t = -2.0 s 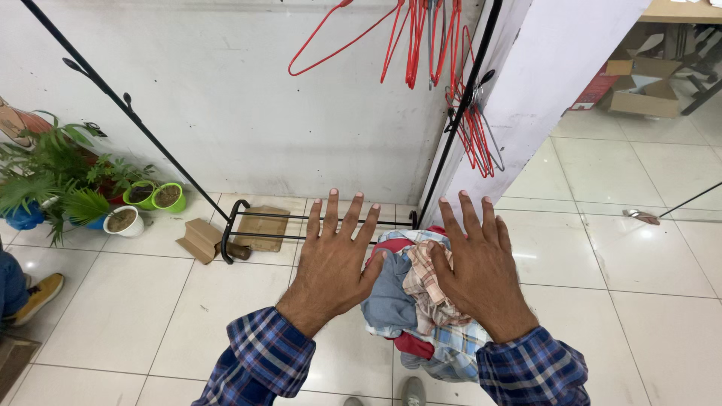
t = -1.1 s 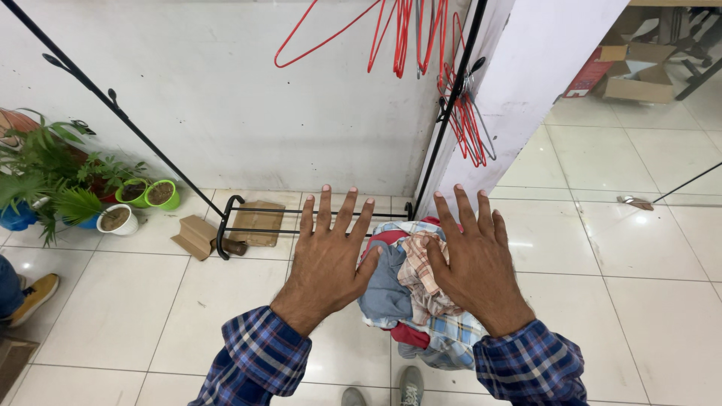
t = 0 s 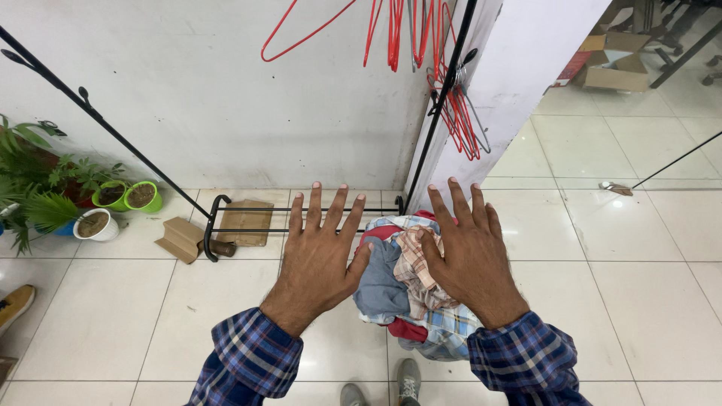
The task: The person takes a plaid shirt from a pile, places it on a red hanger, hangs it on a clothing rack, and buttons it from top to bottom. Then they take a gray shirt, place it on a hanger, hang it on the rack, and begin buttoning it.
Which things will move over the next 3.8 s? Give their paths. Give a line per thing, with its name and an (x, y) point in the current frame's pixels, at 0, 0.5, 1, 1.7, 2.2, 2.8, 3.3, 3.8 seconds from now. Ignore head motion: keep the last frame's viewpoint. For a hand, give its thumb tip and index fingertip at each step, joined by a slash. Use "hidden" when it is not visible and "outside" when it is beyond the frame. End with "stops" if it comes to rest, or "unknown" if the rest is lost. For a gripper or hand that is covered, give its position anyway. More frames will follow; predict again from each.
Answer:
peach plaid shirt: (419, 273) (421, 262) (435, 259) (410, 188) (336, 143) (287, 143) (299, 140) (349, 102)
left hand: (367, 245)/(358, 199) (338, 244)/(342, 230) (325, 304)/(327, 296) (340, 147)/(338, 128) (320, 126)/(325, 110) (263, 77)/(264, 86) (301, 74)/(312, 70) (365, 53)/(367, 53)
right hand: (423, 233)/(435, 188) (428, 246)/(429, 237) (423, 259)/(425, 250) (416, 134)/(407, 133) (333, 68)/(330, 67) (336, 108)/(343, 108) (331, 67)/(329, 67) (373, 42)/(380, 39)

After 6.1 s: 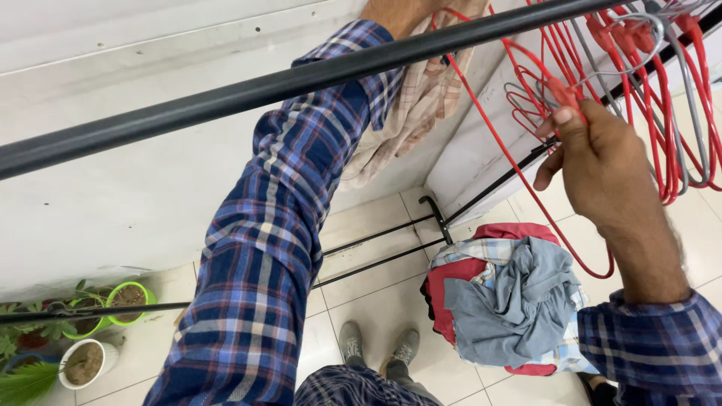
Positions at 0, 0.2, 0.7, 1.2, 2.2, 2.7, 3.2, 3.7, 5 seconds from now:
peach plaid shirt: hidden (430, 107) (440, 179) (439, 228) (433, 221) (453, 243) (494, 241) (479, 251) (457, 260)
red hanger: (530, 124) (517, 143) (511, 157) (525, 177) (514, 188) (463, 198) (493, 215) (478, 223) (462, 242)
right hand: (561, 111)/(545, 123) (539, 121)/(519, 145) (519, 132)/(505, 149) (528, 156)/(511, 150) (482, 193)/(495, 175) (543, 204)/(546, 184) (578, 160)/(581, 150) (564, 157)/(576, 144) (510, 173)/(499, 167)

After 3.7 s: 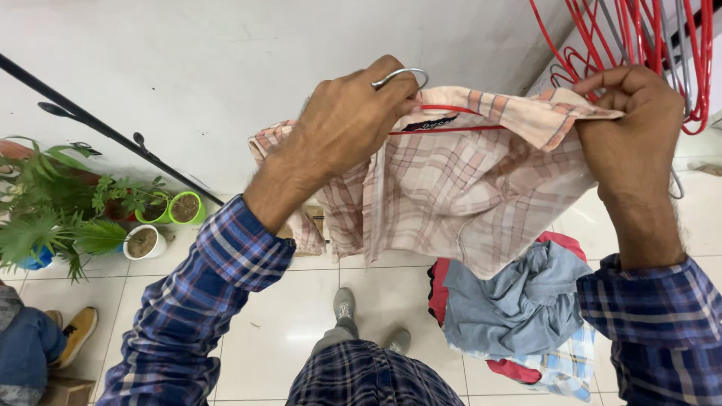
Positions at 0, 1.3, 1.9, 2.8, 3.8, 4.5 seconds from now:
peach plaid shirt: (446, 180) (416, 177) (407, 184) (472, 134) (480, 103) (473, 118)
red hanger: (423, 117) (390, 124) (394, 130) (485, 15) outside outside
left hand: (416, 104)/(408, 88) (417, 84)/(423, 81) (425, 83)/(430, 71) (435, 75)/(444, 67) (485, 54)/(489, 28) (487, 76)/(496, 52)
right hand: (564, 101)/(580, 88) (479, 86)/(475, 84) (432, 125)/(440, 82) (550, 21)/outside (485, 128)/(524, 112) (545, 95)/(545, 96)

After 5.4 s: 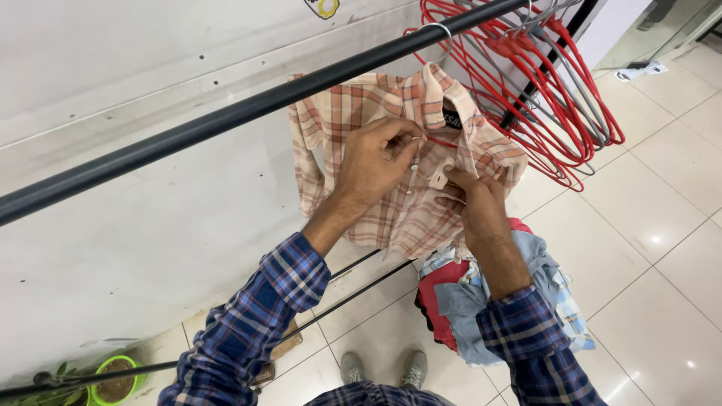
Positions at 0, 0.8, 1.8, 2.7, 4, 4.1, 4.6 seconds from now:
peach plaid shirt: (420, 180) (420, 182) (416, 181) (419, 180) (421, 184) (422, 187) (429, 167)
left hand: (418, 144)/(420, 134) (419, 149)/(424, 133) (421, 145)/(426, 138) (420, 136)/(424, 135) (425, 146)/(423, 143) (424, 146)/(423, 143) (424, 180)/(421, 166)
right hand: (451, 171)/(445, 176) (440, 160)/(426, 161) (443, 154)/(432, 155) (431, 158)/(427, 145) (439, 166)/(452, 151) (442, 163)/(452, 149) (445, 139)/(445, 139)

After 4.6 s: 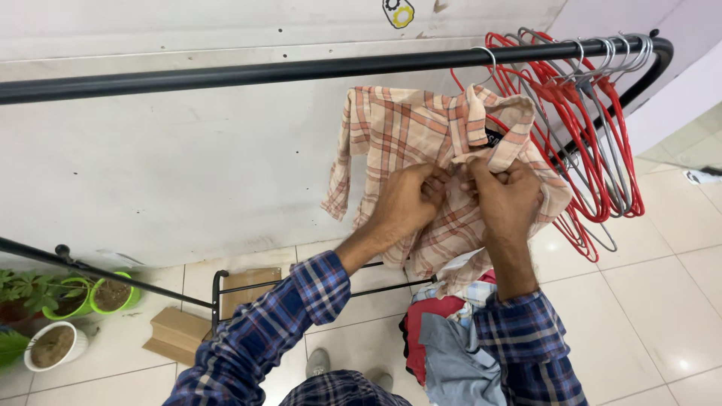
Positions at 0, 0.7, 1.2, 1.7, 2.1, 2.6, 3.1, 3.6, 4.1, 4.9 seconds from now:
peach plaid shirt: (451, 180) (433, 160) (432, 169) (438, 170) (454, 182) (453, 179) (445, 181) (447, 178) (441, 175) (428, 173)
left hand: (443, 190)/(445, 177) (437, 177)/(433, 168) (425, 201)/(432, 181) (420, 194)/(431, 179) (446, 179)/(453, 167) (438, 182)/(446, 167) (424, 203)/(424, 196) (440, 182)/(438, 165) (418, 195)/(419, 180) (413, 195)/(410, 190)
right hand: (475, 159)/(475, 160) (446, 183)/(451, 165) (435, 191)/(443, 177) (447, 198)/(452, 187) (470, 199)/(477, 196) (468, 202)/(475, 193) (448, 201)/(451, 198) (451, 201)/(455, 197) (444, 199)/(445, 198) (425, 201)/(425, 195)

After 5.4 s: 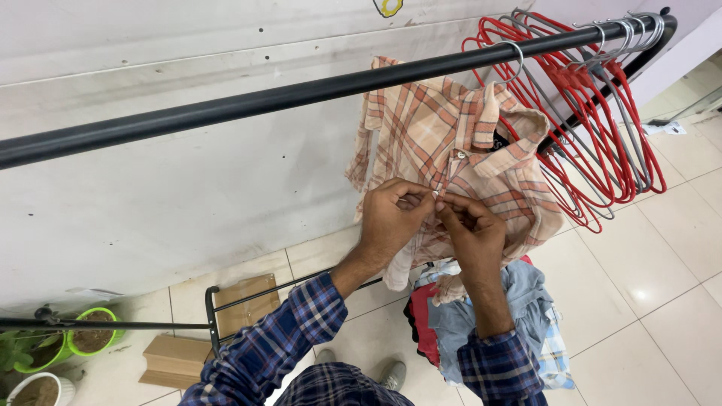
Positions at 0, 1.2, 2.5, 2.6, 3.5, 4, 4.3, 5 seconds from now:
left hand: (432, 198)/(428, 196) (439, 203)/(435, 197) (441, 204)/(435, 198) (443, 205)/(435, 200) (436, 207)/(433, 201) (435, 207)/(432, 200) (439, 208)/(436, 203) (418, 246)/(419, 237)
right hand: (441, 206)/(441, 195) (447, 203)/(447, 199) (448, 207)/(455, 196) (449, 206)/(455, 198) (452, 206)/(449, 204) (461, 206)/(450, 205) (434, 221)/(444, 208) (448, 220)/(448, 215)

